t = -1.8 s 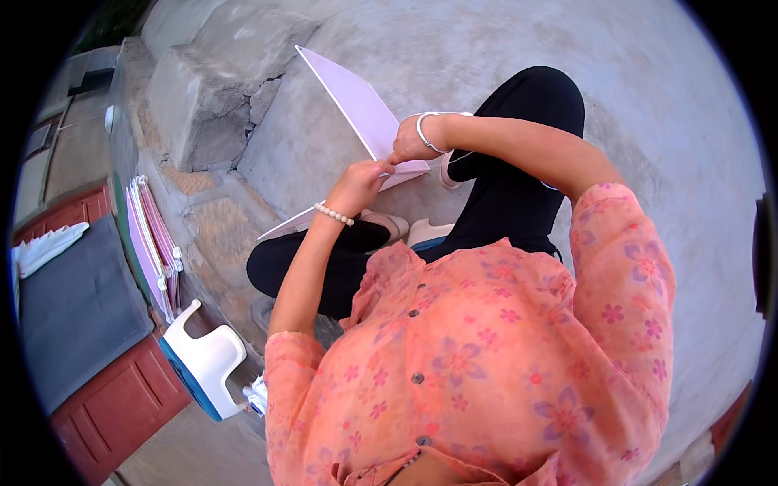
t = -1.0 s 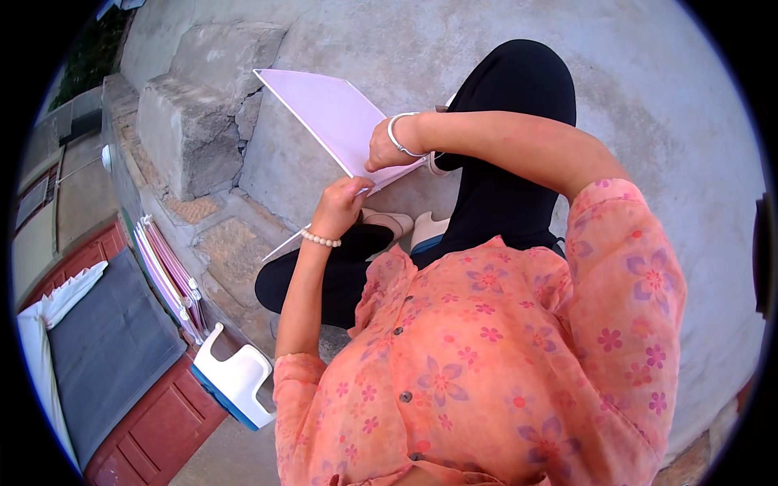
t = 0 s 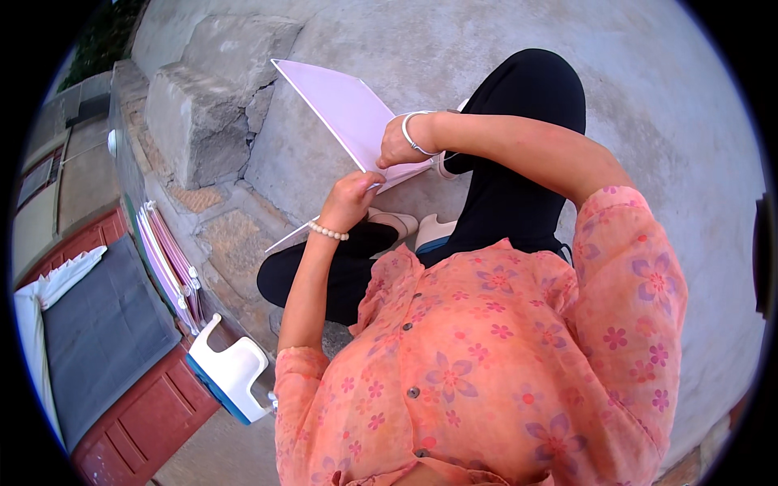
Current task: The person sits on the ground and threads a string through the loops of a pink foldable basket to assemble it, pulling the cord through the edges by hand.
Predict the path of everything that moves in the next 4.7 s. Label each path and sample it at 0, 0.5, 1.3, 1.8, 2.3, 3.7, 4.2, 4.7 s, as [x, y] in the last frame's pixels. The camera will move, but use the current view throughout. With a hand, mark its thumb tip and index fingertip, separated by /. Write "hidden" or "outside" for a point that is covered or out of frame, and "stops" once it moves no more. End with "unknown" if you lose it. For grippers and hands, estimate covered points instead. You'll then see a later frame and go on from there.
pink fabric basket panels with white frame: [349, 117] [350, 118] [363, 116] [359, 119] [361, 122] [362, 124] [364, 124] [359, 130]
white string: hidden hidden hidden hidden [471, 113] hidden [484, 119] [491, 115]
right hand: [398, 161]/[389, 163] [398, 165]/[389, 167] [397, 162]/[390, 166] [400, 162]/[393, 165] [400, 168]/[399, 168] [406, 168]/[399, 169] [403, 176]/[395, 177] [404, 168]/[396, 173]

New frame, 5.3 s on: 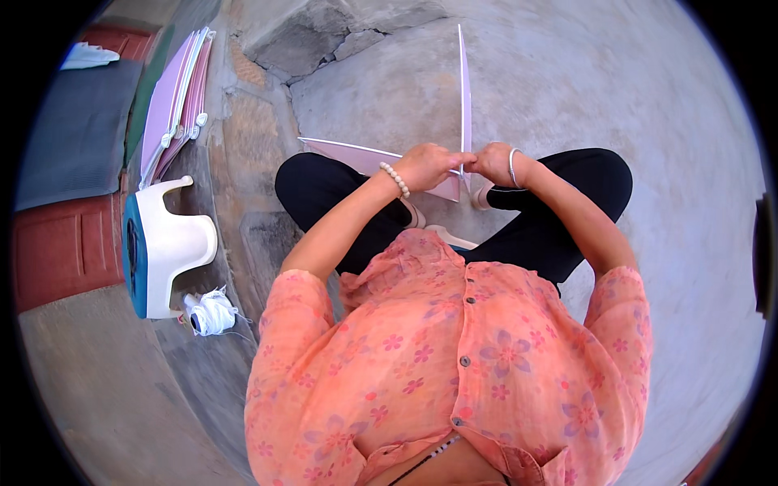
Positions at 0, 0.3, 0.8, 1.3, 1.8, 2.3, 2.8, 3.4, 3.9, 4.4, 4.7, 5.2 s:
pink fabric basket panels with white frame: [466, 119] [465, 122] [465, 125] [464, 121] [461, 120] [455, 121] [455, 120] [451, 124] [444, 115] [449, 111] stops
white string: [560, 182] [559, 181] [559, 180] [564, 187] [560, 188] [562, 189] [560, 188] [558, 191] [562, 193] [559, 192] [553, 203] [561, 210]
left hand: [451, 171]/[473, 160] [456, 172]/[474, 159] [458, 170]/[476, 158] [458, 171]/[481, 156] [457, 170]/[479, 150] [461, 171]/[473, 161] [457, 168]/[472, 164] [457, 168]/[469, 162] [458, 157]/[466, 147] stops
right hand: [480, 171]/[469, 170] [479, 167]/[469, 167] [478, 173]/[471, 170] [475, 168]/[478, 173] [474, 172]/[476, 164] [473, 203]/[469, 196] [461, 187]/[462, 186] [459, 193]/[462, 193] [461, 166]/[457, 169] [450, 172]/[448, 178] [481, 194]/[485, 195] [487, 143]/[484, 149]

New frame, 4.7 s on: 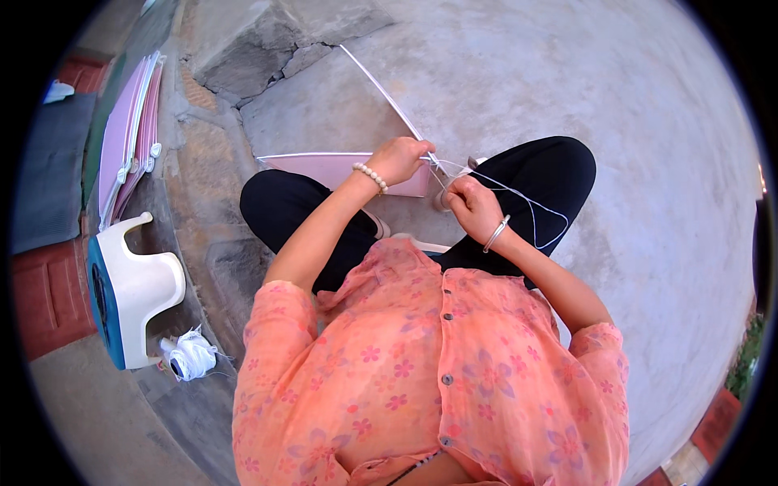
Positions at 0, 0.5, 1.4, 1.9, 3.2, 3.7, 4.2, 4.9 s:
pink fabric basket panels with white frame: [405, 119] [410, 117] [407, 121] [405, 114] [417, 126] [420, 130] [416, 129] [375, 160]
white string: [520, 194] [529, 200] [503, 198] [468, 157] [457, 176] [451, 174] [493, 201] [430, 127]
left hand: [422, 160]/[429, 150] [426, 159]/[433, 149] [420, 158]/[427, 149] [423, 160]/[431, 149] [426, 172]/[437, 160] [436, 177]/[436, 177] [438, 180]/[443, 171] [372, 105]/[380, 97]
right hand: [450, 195]/[453, 195] [451, 144]/[448, 150] [588, 194]/[588, 171] [449, 174]/[452, 180] [468, 178]/[476, 178] [453, 170]/[464, 167] [445, 148]/[451, 162] [413, 74]/[420, 95]

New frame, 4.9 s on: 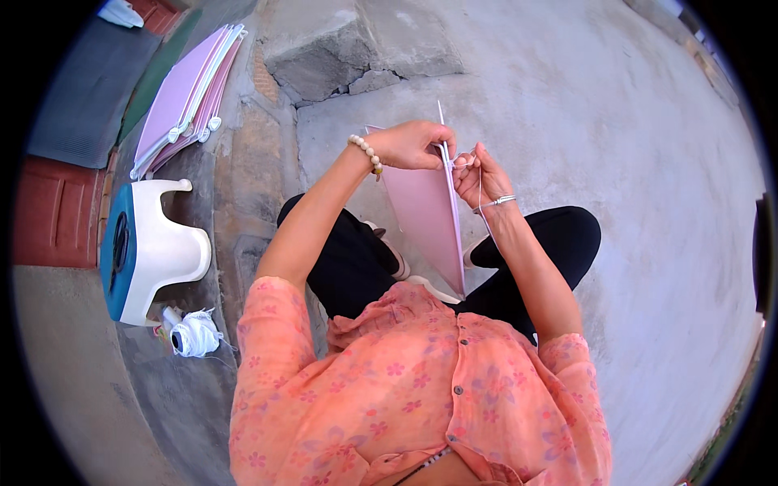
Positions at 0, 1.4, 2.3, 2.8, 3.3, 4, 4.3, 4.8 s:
pink fabric basket panels with white frame: [425, 213] [455, 231] [442, 229] [491, 271] [590, 344] [595, 358] [543, 276] [560, 312]
white string: [479, 194] [526, 253] [506, 243] [540, 277] [635, 330] [660, 293] [621, 243] [590, 270]
left hand: [437, 162]/[445, 156] [524, 193]/[539, 190] [490, 213]/[515, 193] [529, 256]/[551, 241] [650, 335]/[670, 328] [638, 344]/[666, 329] [604, 265]/[626, 246] [609, 309]/[631, 289]
right hand: [478, 142]/[479, 164] [551, 193]/[539, 193] [555, 166]/[545, 192] [600, 204]/[589, 229] [717, 281]/[695, 320] [734, 288]/[692, 314] [694, 223]/[662, 260] [665, 262]/[625, 270]

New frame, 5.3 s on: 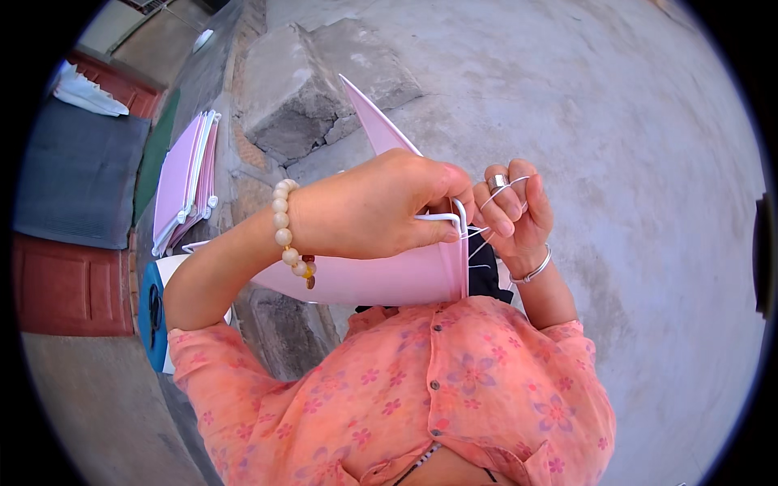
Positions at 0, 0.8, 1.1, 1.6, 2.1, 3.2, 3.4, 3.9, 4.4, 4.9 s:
pink fabric basket panels with white frame: [395, 273] [459, 195] [427, 294] [384, 289] [385, 298] [467, 201] [463, 200] [463, 193] [445, 185] [469, 177]
white string: [486, 204] [492, 293] [490, 249] [505, 220] [489, 225] [440, 283] [447, 281] [441, 281] [418, 300] [423, 301]
left hand: [454, 240]/[465, 218] [438, 319]/[456, 310] [454, 271]/[460, 258] [435, 262]/[454, 246] [420, 273]/[428, 263] [394, 270]/[412, 253] [390, 278]/[409, 258] [392, 278]/[413, 253] [376, 279]/[399, 261] [408, 268]/[418, 231]
right hand: [545, 171]/[526, 210] [550, 282]/[523, 287] [553, 240]/[532, 259] [544, 190]/[528, 224] [518, 184]/[509, 220] [486, 276]/[492, 274] [499, 263]/[501, 264] [532, 272]/[532, 270] [511, 255]/[513, 262] [530, 251]/[527, 249]

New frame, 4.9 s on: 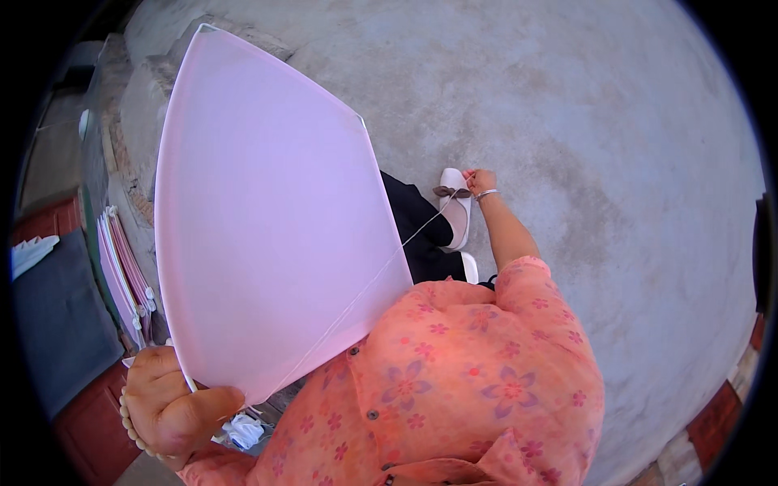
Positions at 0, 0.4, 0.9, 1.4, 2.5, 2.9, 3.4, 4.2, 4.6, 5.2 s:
pink fabric basket panels with white frame: [274, 225] [264, 228] [209, 297] [226, 386] [234, 405] [235, 402] [237, 404] [236, 416] [236, 411] [236, 427]
white string: [383, 267] [439, 242] [526, 208] [542, 185] [335, 350] [336, 367] [329, 366] [340, 375] [334, 376] [324, 371]
left hand: [246, 416]/[224, 389] [228, 383]/[216, 383] [212, 352]/[202, 349] [218, 345]/[211, 335] [226, 370]/[219, 359] [228, 367]/[223, 357] [220, 371]/[234, 360] [226, 394]/[233, 388] [234, 387]/[244, 382] [237, 407]/[240, 410]
right hand: [474, 167]/[470, 166] [587, 134]/[587, 129] [733, 182]/[731, 175] [717, 137]/[715, 144] [306, 287]/[261, 303] [302, 297]/[268, 305] [307, 307]/[263, 313] [299, 331]/[270, 332] [294, 319]/[269, 325] [277, 312]/[268, 326]

